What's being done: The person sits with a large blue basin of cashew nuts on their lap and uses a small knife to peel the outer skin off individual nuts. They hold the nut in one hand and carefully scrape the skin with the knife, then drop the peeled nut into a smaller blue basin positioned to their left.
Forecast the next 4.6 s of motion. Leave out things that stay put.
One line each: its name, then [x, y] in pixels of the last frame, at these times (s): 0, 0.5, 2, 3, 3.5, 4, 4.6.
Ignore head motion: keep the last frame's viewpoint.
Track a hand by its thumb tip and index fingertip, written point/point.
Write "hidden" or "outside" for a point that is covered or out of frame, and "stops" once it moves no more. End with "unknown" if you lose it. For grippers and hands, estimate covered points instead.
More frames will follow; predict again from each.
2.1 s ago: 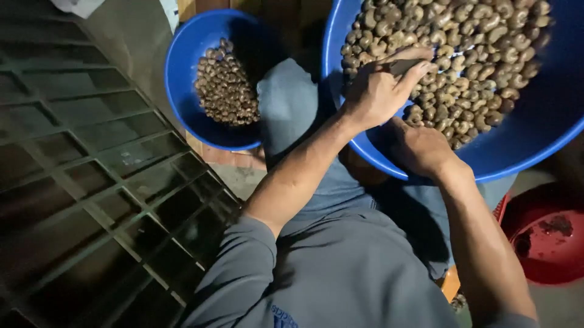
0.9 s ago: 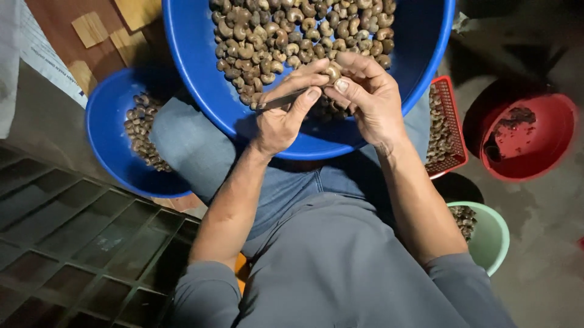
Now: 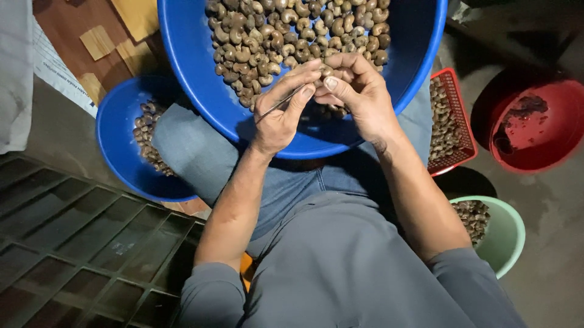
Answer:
small dark knife: [281, 101] [283, 101] [279, 101] [278, 100] [279, 100] [280, 100] [261, 76]
left hand: [313, 91]/[318, 76] [314, 89]/[319, 73] [314, 92]/[319, 78] [311, 93]/[317, 82] [312, 91]/[317, 78] [312, 92]/[319, 80] [280, 67]/[281, 49]
right hand: [330, 82]/[328, 61] [337, 79]/[332, 59] [326, 83]/[330, 66] [330, 89]/[339, 70] [332, 90]/[336, 66] [331, 92]/[334, 66] [478, 179]/[481, 174]

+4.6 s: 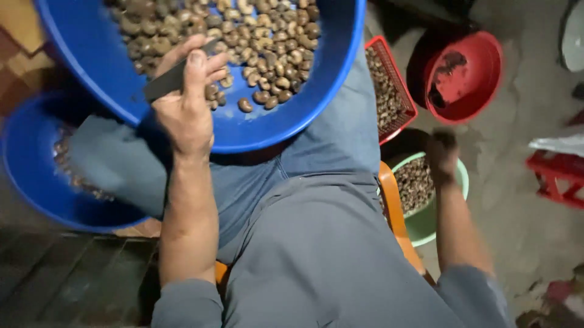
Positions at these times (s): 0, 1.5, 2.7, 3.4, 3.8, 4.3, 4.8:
small dark knife: [178, 76] [161, 80] [201, 98] [214, 94] [210, 97] [206, 102] [210, 105]
small handful of cashew nuts: hidden [232, 86] [253, 56] [253, 58] stops
left hand: [197, 61]/[194, 42] [183, 64]/[180, 46] [235, 78]/[237, 62] [248, 76]/[245, 58] [240, 74]/[243, 62] [240, 85]/[244, 68] [243, 88]/[246, 71]
right hand: [431, 138]/[433, 132] [232, 98]/[223, 84] [266, 66]/[261, 34] [262, 72]/[254, 45] [259, 69]/[253, 49] [267, 68]/[250, 50] [268, 67]/[258, 47]

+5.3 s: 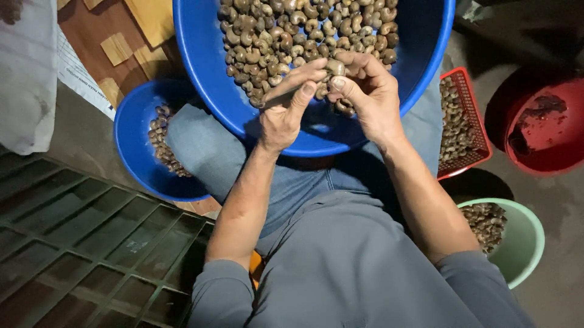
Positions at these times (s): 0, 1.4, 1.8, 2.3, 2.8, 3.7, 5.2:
small handful of cashew nuts: [334, 70] [326, 78] [327, 80] [329, 81] [328, 78] [325, 77] [327, 84]
right hand: [336, 82]/[339, 56] [327, 90]/[326, 66] [327, 91]/[330, 71] [327, 90]/[331, 74] [327, 89]/[331, 73] [331, 86]/[332, 64] [330, 90]/[332, 77]

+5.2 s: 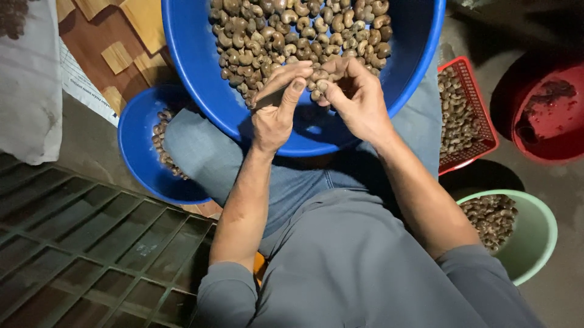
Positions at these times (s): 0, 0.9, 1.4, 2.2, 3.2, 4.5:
left hand: [303, 83]/[310, 73] [299, 85]/[305, 68] [308, 87]/[312, 71] [309, 89]/[313, 72] [311, 91]/[315, 74] [313, 93]/[320, 77]
right hand: [323, 87]/[323, 73] [325, 87]/[324, 72] [320, 82]/[326, 69] [330, 79]/[330, 64] [334, 79]/[323, 75] [340, 75]/[324, 80]

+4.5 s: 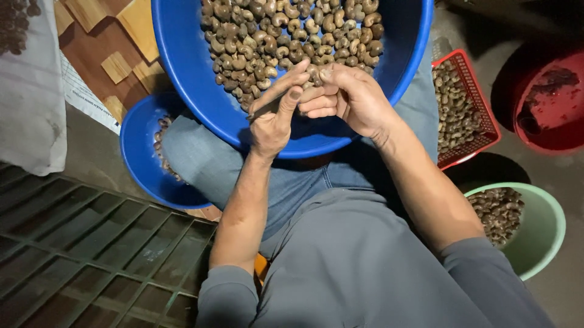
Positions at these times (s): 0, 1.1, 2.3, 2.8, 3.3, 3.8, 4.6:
small dark knife: [274, 104] [272, 103] [256, 90] [234, 91] [222, 79] [220, 69] [214, 84]
large blue basin of cashews: [292, 26] [292, 26] [292, 26] [292, 26] [292, 26] [277, 41] [282, 32]
left hand: [301, 94]/[307, 77] [297, 92]/[301, 77] [274, 75]/[283, 65] [255, 79]/[258, 62] [236, 69]/[241, 49] [232, 61]/[234, 50] [223, 74]/[228, 59]
right hand: [328, 74]/[313, 80] [319, 79]/[312, 71] [483, 210]/[475, 212] [477, 170]/[496, 168] [360, 121]/[362, 97] [302, 142]/[315, 136] [301, 133]/[309, 126]

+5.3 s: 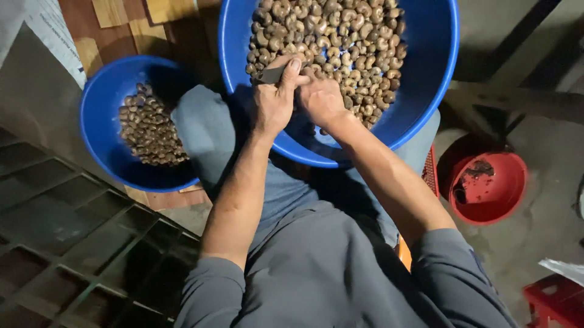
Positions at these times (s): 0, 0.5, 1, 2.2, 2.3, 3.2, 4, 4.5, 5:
small dark knife: [275, 75] [307, 97] [312, 103] stops
small handful of cashew nuts: [333, 112] [339, 101] [344, 104] [346, 101] [346, 101] [345, 103] [342, 101] [348, 101] [348, 103]
left hand: [296, 66]/[301, 60] [333, 91]/[342, 88] [340, 101]/[345, 95] [339, 97]/[346, 95] [339, 97]/[345, 94] [340, 103]/[347, 97] [332, 95]/[340, 91] [340, 102]/[346, 97] [339, 100]/[346, 94]
right hand: [304, 90]/[307, 85] [348, 102]/[336, 91] [344, 107]/[343, 88] [346, 103]/[343, 95] [345, 105]/[343, 95] [348, 106]/[344, 91] [349, 106]/[344, 91] stops

